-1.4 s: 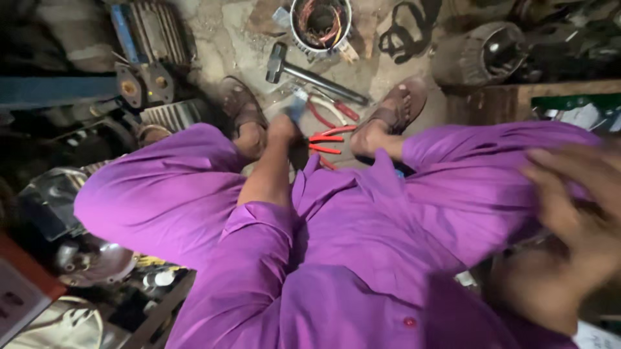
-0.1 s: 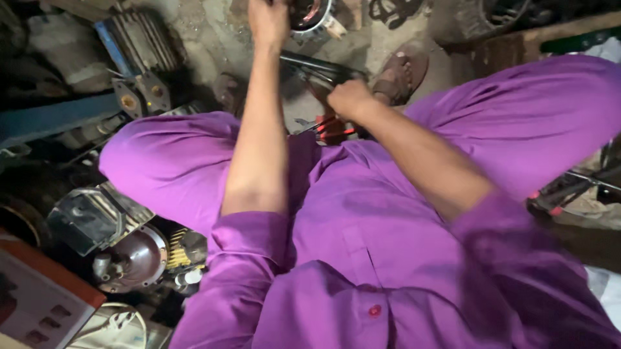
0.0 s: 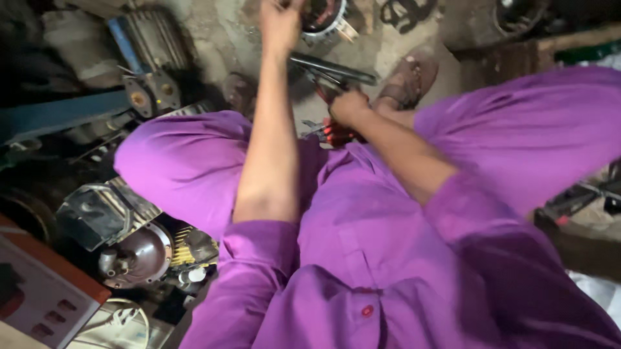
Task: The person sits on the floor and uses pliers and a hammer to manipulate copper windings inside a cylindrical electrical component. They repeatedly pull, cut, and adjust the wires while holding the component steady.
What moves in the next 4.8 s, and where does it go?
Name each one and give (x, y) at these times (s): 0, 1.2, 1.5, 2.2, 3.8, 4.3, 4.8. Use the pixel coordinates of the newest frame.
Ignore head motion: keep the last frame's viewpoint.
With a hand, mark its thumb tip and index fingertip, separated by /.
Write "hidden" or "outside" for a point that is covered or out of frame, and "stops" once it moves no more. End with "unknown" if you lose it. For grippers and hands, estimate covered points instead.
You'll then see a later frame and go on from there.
red-handled cutting pliers: (335, 128) (358, 29) (344, 41) (328, 42) hidden (322, 65) (313, 59)
right hand: (338, 120)/(340, 117) (354, 53)/(357, 43) (342, 60)/(343, 56) (329, 65)/(341, 64) unknown

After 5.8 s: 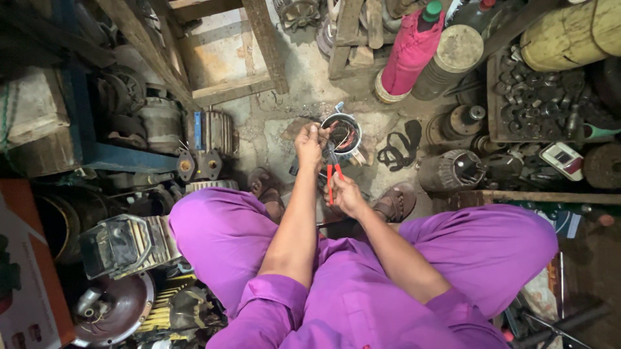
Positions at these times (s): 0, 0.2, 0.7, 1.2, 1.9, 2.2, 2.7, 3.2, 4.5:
red-handled cutting pliers: (333, 172) (331, 170) (331, 171) (332, 171) (323, 202) (322, 211) stops
short piece of copper wire: (327, 129) (325, 130) (325, 131) (326, 133) (270, 103) (291, 133) (340, 146) (354, 152) (253, 132)
left hand: (314, 118)/(319, 119) (313, 119)/(318, 119) (313, 119)/(318, 120) (310, 119)/(315, 120) (249, 93)/(259, 90) (285, 121)/(290, 118) (339, 150)/(344, 147) (354, 153)/(355, 154) (251, 145)/(250, 139)
right hand: (334, 168)/(328, 180) (336, 168)/(328, 180) (336, 168)/(328, 181) (335, 167)/(329, 181) (317, 211)/(322, 210) (315, 160)/(319, 158) (349, 156)/(348, 163) (361, 159)/(355, 170) (322, 206)/(324, 196)

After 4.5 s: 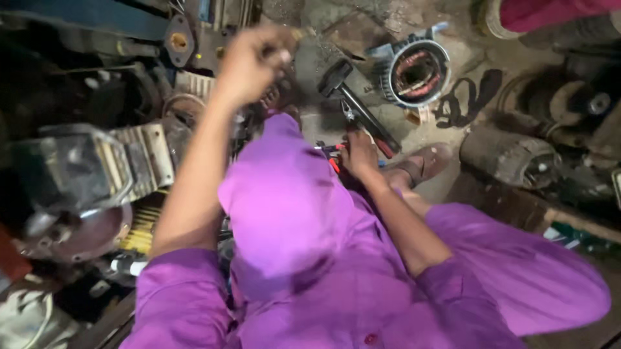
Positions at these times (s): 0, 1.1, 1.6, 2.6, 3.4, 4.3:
hammer: (354, 102) (324, 74) (317, 79) (334, 85) (333, 87) (379, 129)
short piece of copper wire: (299, 34) hidden (292, 60) (305, 68) hidden (376, 50)
left hand: (289, 54)/(291, 45) (302, 69)/(284, 56) (297, 67)/(280, 57) (298, 75)/(284, 64) (295, 65)/(285, 50) (391, 71)/(396, 50)
right hand: (340, 145)/(347, 133) (320, 74)/(329, 57) (319, 85)/(326, 84) (334, 85)/(332, 78) (331, 83)/(333, 80) (386, 95)/(395, 90)

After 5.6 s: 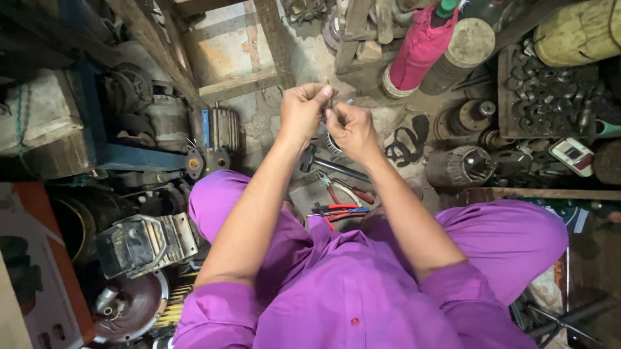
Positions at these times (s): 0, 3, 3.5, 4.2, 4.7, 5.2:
red-handled cutting pliers: (337, 208) (337, 208) (337, 208) (337, 208) (337, 215) (337, 223)
red-handled screwdriver: (360, 194) (360, 194) (360, 194) (360, 194) (360, 194) (372, 206)
small red-handled pliers: (328, 221) (328, 221) (328, 221) (328, 221) (342, 233) (338, 231)
right hand: (328, 113)/(337, 124) (491, 242)/(493, 235) unknown

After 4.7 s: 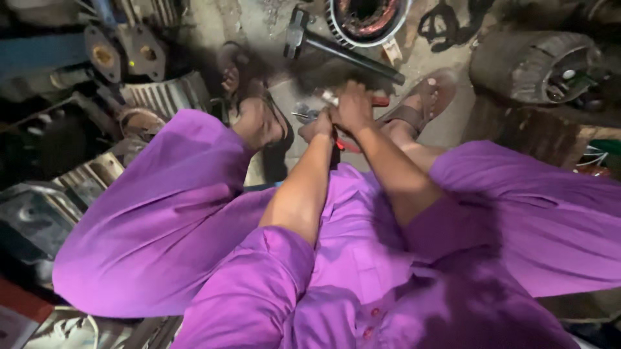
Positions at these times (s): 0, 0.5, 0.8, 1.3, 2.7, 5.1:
red-handled cutting pliers: (331, 123) (331, 129) (329, 130) hidden (433, 61) (433, 61)
pliers with red and white handles: (330, 98) (325, 93) (327, 91) (381, 92) (418, 39) (418, 39)
red-handled screwdriver: (376, 100) (382, 119) hidden hidden (399, 59) (399, 59)
small red-handled pliers: (338, 142) (334, 144) (333, 146) hidden (446, 47) (446, 47)
left hand: (329, 102)/(314, 125) (330, 91)/(332, 110) (333, 95)/(333, 111) (390, 103)/(383, 98) outside (601, 163)/outside
right hand: (328, 104)/(334, 90) (329, 114)/(331, 100) (336, 116)/(335, 100) (388, 105)/(398, 95) outside unknown

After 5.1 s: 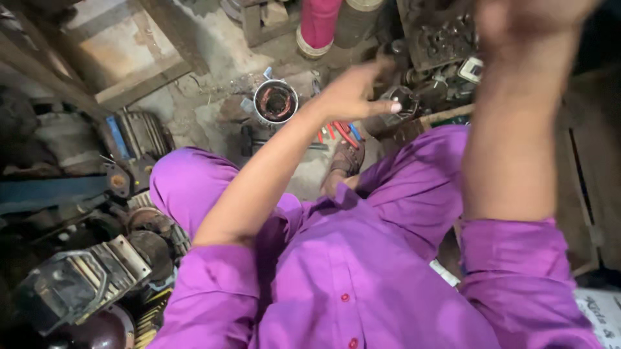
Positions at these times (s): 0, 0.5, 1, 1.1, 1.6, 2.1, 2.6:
hammer: (264, 142) (264, 142) (264, 142) (264, 142) (279, 139) (292, 169) (292, 169)

